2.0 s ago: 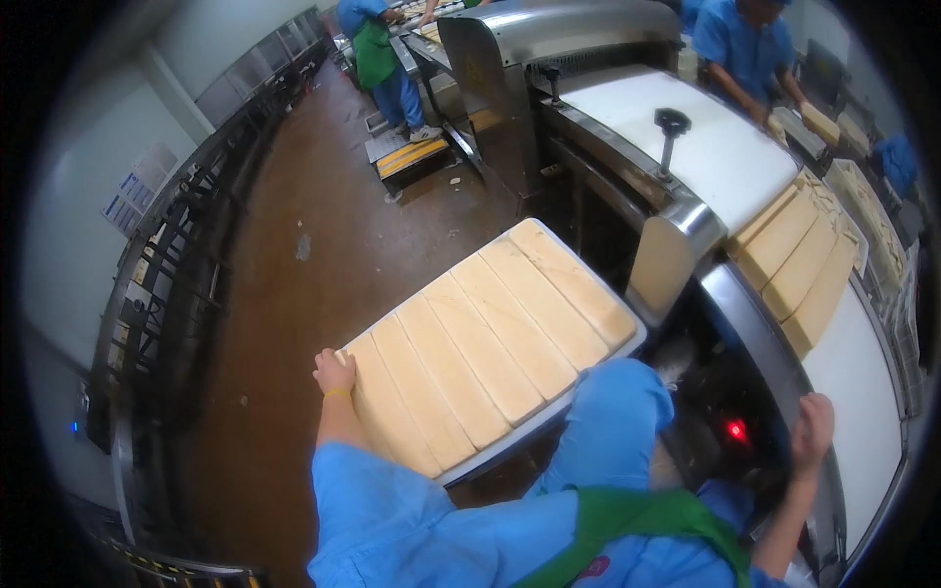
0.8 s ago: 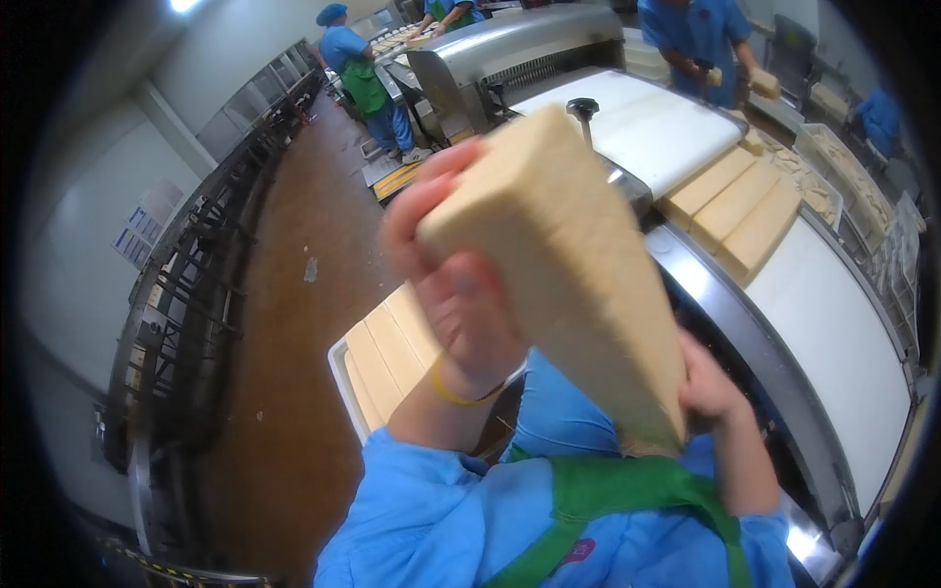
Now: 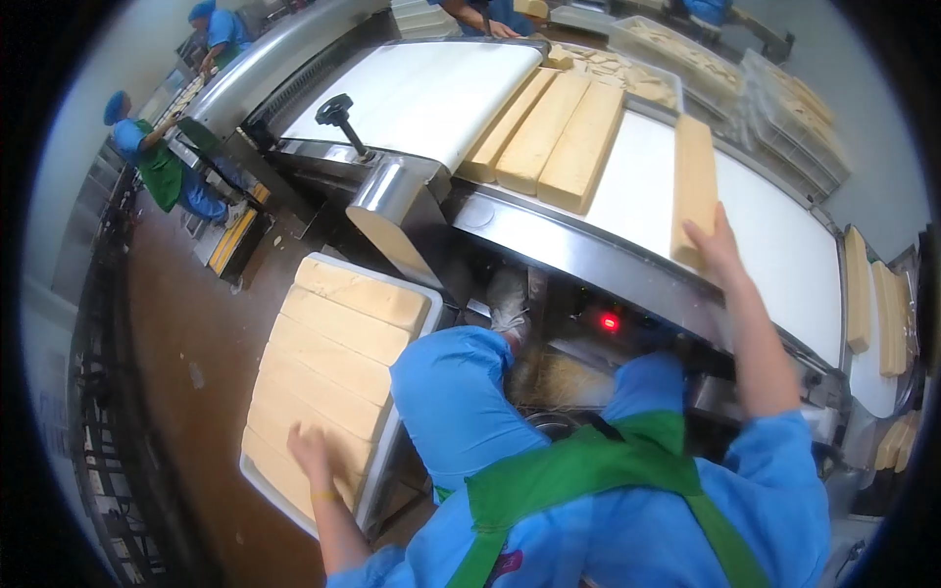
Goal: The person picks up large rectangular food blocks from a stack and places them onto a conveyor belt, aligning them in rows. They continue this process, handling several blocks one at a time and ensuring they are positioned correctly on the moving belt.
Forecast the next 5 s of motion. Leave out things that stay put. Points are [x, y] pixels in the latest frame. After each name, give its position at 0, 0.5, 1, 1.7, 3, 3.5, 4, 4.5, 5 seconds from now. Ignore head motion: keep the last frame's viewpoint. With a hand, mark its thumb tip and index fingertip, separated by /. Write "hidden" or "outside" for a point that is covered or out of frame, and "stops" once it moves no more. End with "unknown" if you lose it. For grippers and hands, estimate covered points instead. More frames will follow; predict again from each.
long beige food block: [694, 188] [611, 153] [554, 127] stops
long beige food block: [291, 478] [293, 480] [297, 488] [277, 481] [612, 151] [599, 134] stops
long beige food block: [301, 447] [301, 447] [301, 447] [301, 447] [301, 454] [270, 458] [439, 241] [683, 184] [659, 153]
left hand: [317, 429]/[296, 423] [303, 469]/[278, 477] [291, 476]/[286, 482] [271, 492]/[283, 477] [317, 436]/[291, 445] [272, 470]/[261, 461] [387, 350]/[382, 251] [357, 340]/[356, 322] [600, 248]/[604, 237]
right hand: [691, 215]/[706, 204] [592, 185]/[622, 159] [562, 265]/[559, 238] [539, 310]/[529, 280] [592, 181]/[624, 154] [549, 238]/[553, 200] [520, 399]/[502, 287] [663, 225]/[691, 194] [663, 212]/[668, 192]

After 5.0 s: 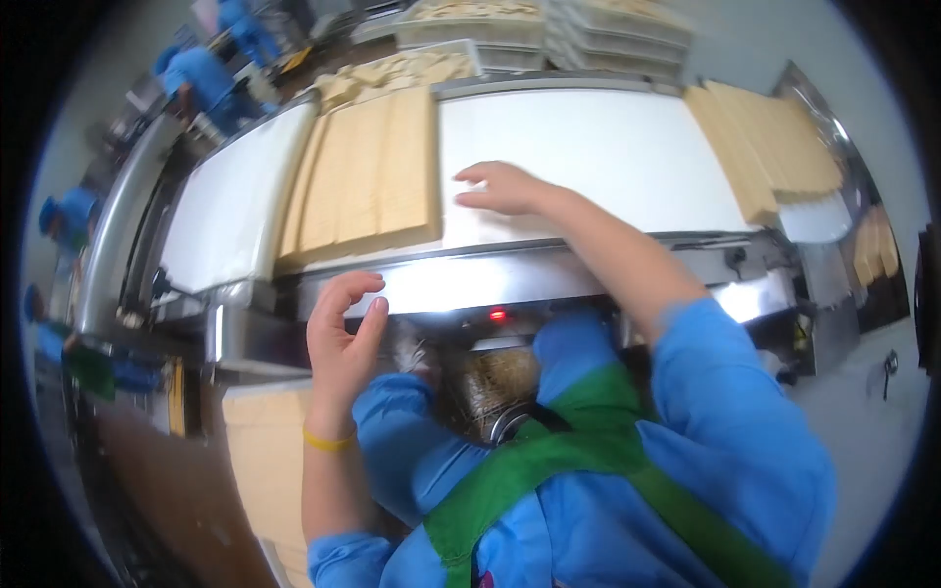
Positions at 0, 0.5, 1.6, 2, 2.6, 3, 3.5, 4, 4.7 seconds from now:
long beige food block: [728, 154] [706, 146] [540, 137] [533, 139] [526, 138] [519, 138] [510, 138] [486, 142] [373, 166]
long beige food block: [759, 143] [759, 143] [698, 136] [608, 133] [608, 133] [608, 133] [608, 133] [540, 139] [413, 161]
long beige food block: hidden [752, 132] [752, 132] [739, 139] [637, 132] [637, 132] [637, 132] [587, 147] [458, 158]
long beige food block: hidden [766, 131] [766, 131] [766, 131] [743, 138] [709, 141] [709, 141] [625, 143] [503, 150]
long beige food block: hidden hidden [776, 137] [776, 137] [776, 137] [752, 138] [745, 150] [658, 141] [544, 139]
left hand: [377, 300]/[377, 286] [493, 209]/[491, 202] [536, 224]/[528, 174] [536, 224]/[525, 173] [526, 220]/[515, 173] unknown
right hand: [467, 198]/[468, 172] [709, 184]/[727, 166] [699, 177]/[698, 161] [752, 187]/[769, 174] [753, 185]/[773, 176] [761, 186]/[764, 186] [771, 180]/[767, 197] [660, 178]/[668, 158] [537, 216]/[557, 157]

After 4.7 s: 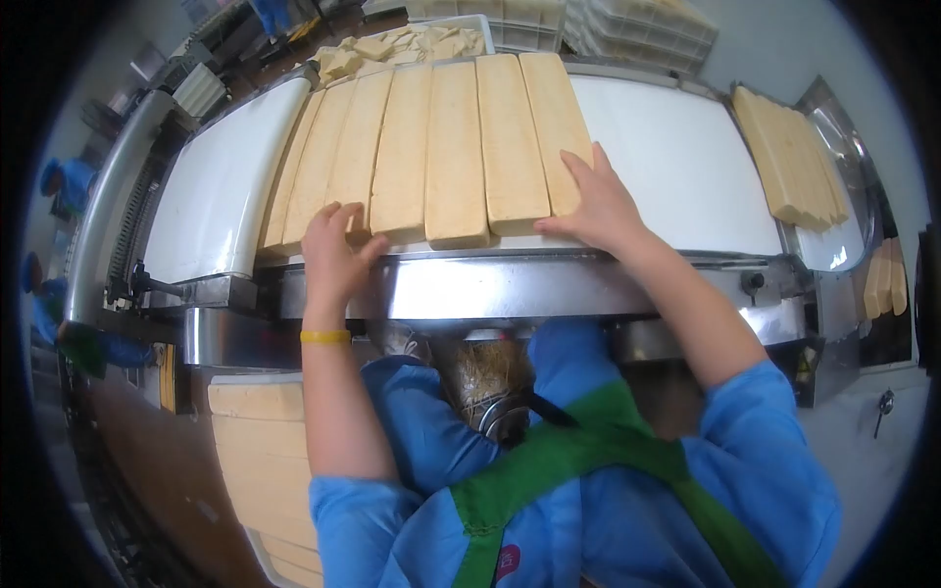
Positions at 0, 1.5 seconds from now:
long beige food block: [456, 151] [431, 138]
long beige food block: [510, 144] [483, 142]
long beige food block: [560, 135] [540, 142]
left hand: [374, 239]/[353, 208] [458, 228]/[445, 182]
right hand: [543, 221]/[572, 154] [774, 195]/[789, 193]

